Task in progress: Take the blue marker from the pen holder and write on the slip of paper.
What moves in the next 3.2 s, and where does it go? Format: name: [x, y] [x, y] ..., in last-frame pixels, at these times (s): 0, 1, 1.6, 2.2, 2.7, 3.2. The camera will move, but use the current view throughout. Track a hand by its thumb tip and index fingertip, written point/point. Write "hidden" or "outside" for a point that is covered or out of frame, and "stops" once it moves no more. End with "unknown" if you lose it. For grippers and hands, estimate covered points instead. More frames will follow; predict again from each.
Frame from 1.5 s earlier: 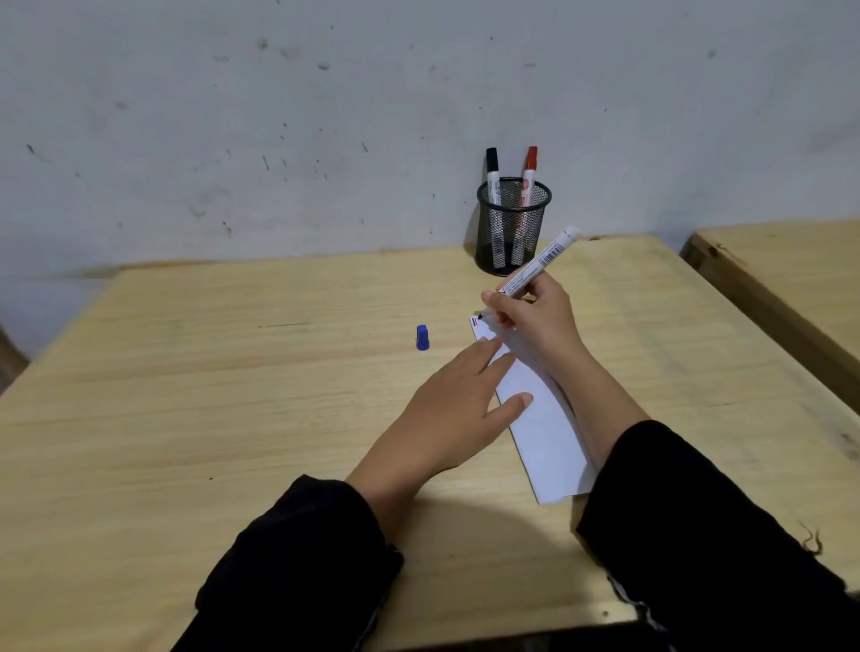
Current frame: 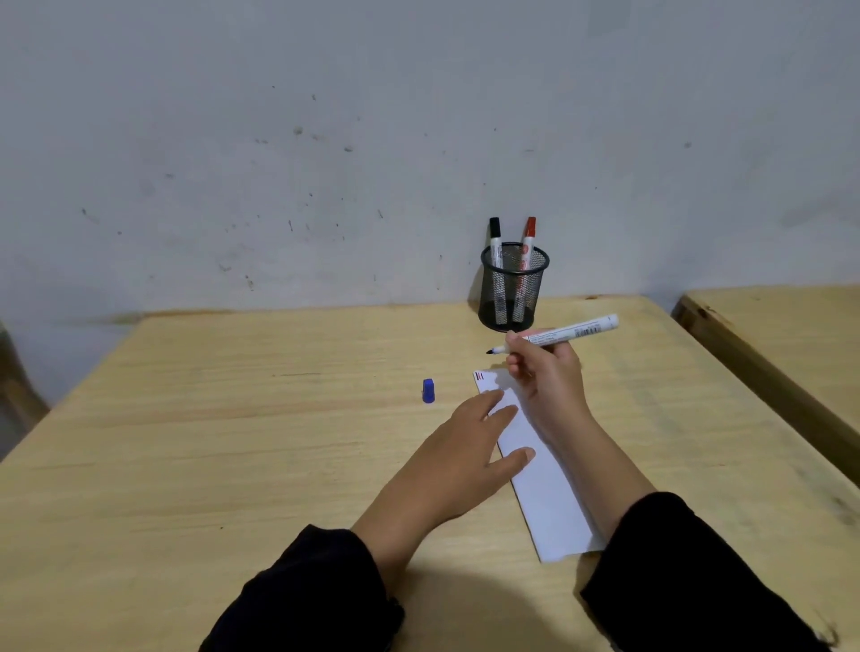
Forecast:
blue marker with white barrel: [554, 336] [552, 338] [550, 335] [515, 324] [541, 296] [554, 230]
blue marker cap: [429, 390] [464, 350] [482, 350] [451, 325] [515, 244] [587, 194]
left hand: [528, 445]/[514, 397] [464, 346]/[465, 343] [484, 350]/[485, 344] [450, 321]/[447, 312] [507, 232]/[512, 233] [529, 295]/[504, 271]
right hand: [507, 335]/[517, 337] [505, 337]/[514, 338] [492, 340]/[503, 339] [524, 322]/[525, 315] [539, 312]/[536, 295] [543, 227]/[547, 224]

